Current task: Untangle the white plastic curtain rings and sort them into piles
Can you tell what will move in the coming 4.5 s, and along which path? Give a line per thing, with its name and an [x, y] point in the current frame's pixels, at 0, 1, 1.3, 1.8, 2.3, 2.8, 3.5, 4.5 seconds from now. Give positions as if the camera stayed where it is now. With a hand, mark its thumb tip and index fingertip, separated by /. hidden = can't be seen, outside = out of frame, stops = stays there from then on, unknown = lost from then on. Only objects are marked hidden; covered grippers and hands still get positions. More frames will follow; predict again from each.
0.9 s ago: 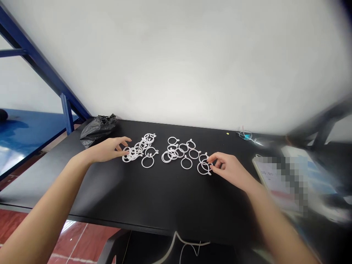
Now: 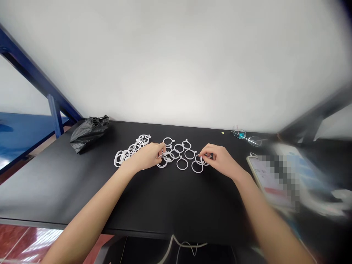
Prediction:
bunch of white curtain rings: [166, 157] [156, 172] [154, 176] [166, 165] [170, 167] [166, 158] [177, 162] [177, 167]
left hand: [159, 157]/[164, 155] [157, 166]/[161, 169] [149, 171]/[155, 172] [167, 161]/[169, 164] [168, 164]/[166, 168] [162, 156]/[170, 155] [180, 163]/[176, 160] [185, 170]/[191, 164]
right hand: [203, 156]/[199, 159] [200, 162]/[201, 166] [199, 159]/[203, 165] [200, 155]/[197, 156] [197, 157]/[197, 157] [196, 162]/[197, 167] [190, 166]/[190, 169] [184, 172]/[181, 172]

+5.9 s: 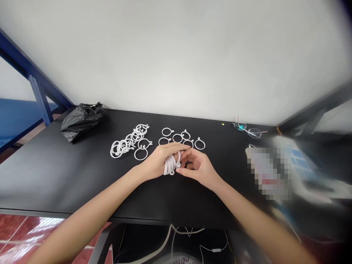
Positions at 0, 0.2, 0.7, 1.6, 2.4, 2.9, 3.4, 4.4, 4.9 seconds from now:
bunch of white curtain rings: [172, 164] [172, 163] [173, 162] [170, 163] [174, 165] [179, 170] [179, 169] [180, 177] [178, 170]
left hand: [182, 163]/[191, 149] [182, 162]/[190, 153] [181, 158]/[189, 148] [186, 152]/[197, 153] [189, 155]/[197, 148] [188, 172]/[198, 159] [183, 169]/[194, 159] [181, 172]/[193, 159] [184, 167]/[194, 159]
right hand: [177, 172]/[183, 163] [179, 170]/[184, 163] [182, 162]/[180, 161] [181, 176]/[172, 164] [169, 182]/[174, 170] [175, 183]/[173, 183] [173, 189]/[172, 182] [173, 182]/[169, 183] [173, 187]/[172, 186]

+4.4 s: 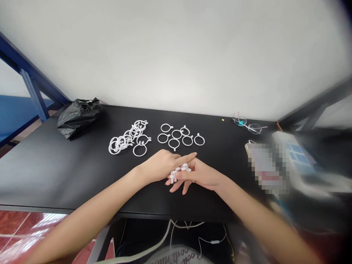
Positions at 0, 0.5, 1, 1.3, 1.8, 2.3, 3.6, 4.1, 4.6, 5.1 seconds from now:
bunch of white curtain rings: [179, 172] [178, 166] [179, 160] [180, 161] [176, 167] [173, 157] hidden hidden hidden hidden
left hand: [181, 167]/[193, 154] [184, 163]/[194, 154] [179, 157]/[188, 149] [178, 161]/[181, 157] [182, 166]/[181, 166] [173, 154]/[173, 159] [165, 140]/[165, 138] [174, 144]/[174, 149] [170, 136]/[167, 141] [170, 130]/[167, 133]
right hand: [173, 177]/[169, 178] [173, 182]/[172, 182] [175, 167]/[176, 175] [174, 169]/[175, 177] [176, 177]/[172, 189] [180, 164]/[173, 162] [195, 144]/[197, 145] [188, 144]/[187, 148] [186, 137]/[185, 138] [179, 138]/[177, 142]

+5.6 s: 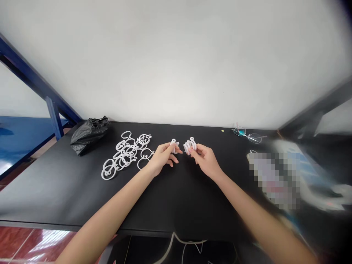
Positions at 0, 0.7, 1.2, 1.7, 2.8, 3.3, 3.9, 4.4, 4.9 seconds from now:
bunch of white curtain rings: [183, 146] [182, 150] [183, 153] [192, 164] [186, 170] [186, 172] [181, 165] [181, 190] [185, 190]
left hand: [177, 142]/[179, 151] [182, 150]/[188, 152] [194, 162]/[196, 163] [200, 179]/[205, 180] [195, 182]/[196, 189] [194, 170]/[197, 190] [186, 173]/[186, 184] [179, 204]/[183, 214] [181, 204]/[182, 210]
right hand: [188, 148]/[188, 153] [191, 155]/[187, 154] [189, 155]/[183, 161] [185, 168]/[179, 157] [185, 171]/[181, 167] [184, 170]/[178, 161] [189, 177]/[184, 159] [192, 219]/[186, 192] [201, 222]/[191, 199]

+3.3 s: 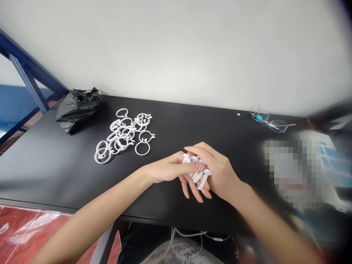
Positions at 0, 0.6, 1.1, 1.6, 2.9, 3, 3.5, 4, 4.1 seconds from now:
bunch of white curtain rings: [196, 169] [190, 161] [190, 194] [195, 196] [197, 186] [197, 186] [201, 189] [200, 169] [200, 167]
left hand: [207, 168]/[209, 192] [198, 173]/[196, 187] [187, 220]/[190, 227] [190, 220]/[190, 224] [191, 182]/[197, 195] [193, 181]/[195, 192] [195, 187]/[190, 192] [201, 172]/[194, 180] [202, 171]/[194, 179]
right hand: [192, 163]/[185, 152] [198, 173]/[193, 150] [202, 232]/[195, 193] [217, 246]/[201, 206] [201, 169]/[197, 186] [201, 166]/[199, 186] [209, 159]/[215, 193] [215, 141]/[204, 152] [223, 149]/[216, 154]

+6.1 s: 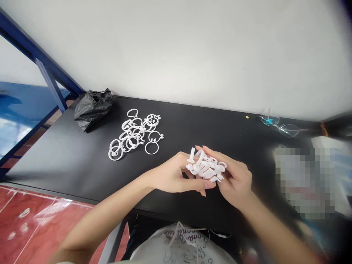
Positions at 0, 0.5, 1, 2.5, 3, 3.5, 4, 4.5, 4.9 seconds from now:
pile of white curtain rings: [133, 134] [133, 134] [131, 133] [198, 148] [204, 148] stops
bunch of white curtain rings: [206, 166] [182, 143] [174, 148] hidden hidden hidden hidden hidden hidden
white curtain ring: hidden hidden hidden [173, 156] [173, 154] [182, 139] [194, 144] [191, 142] [186, 142]
white curtain ring: hidden hidden hidden hidden hidden [217, 142] [200, 148] [200, 145] [212, 146]
left hand: [214, 189]/[214, 187] [184, 150]/[181, 153] [139, 126]/[138, 118] [175, 135]/[179, 133] [176, 148]/[178, 150] [189, 141]/[184, 139] [196, 151]/[189, 149] [196, 149]/[188, 150] [190, 136]/[184, 146]
right hand: [210, 166]/[204, 148] [203, 153]/[202, 137] [191, 155]/[190, 142] [221, 141]/[217, 137] [223, 140]/[219, 140] [221, 145]/[217, 144] [203, 153]/[206, 153] [206, 153]/[211, 157] [213, 145]/[210, 144]

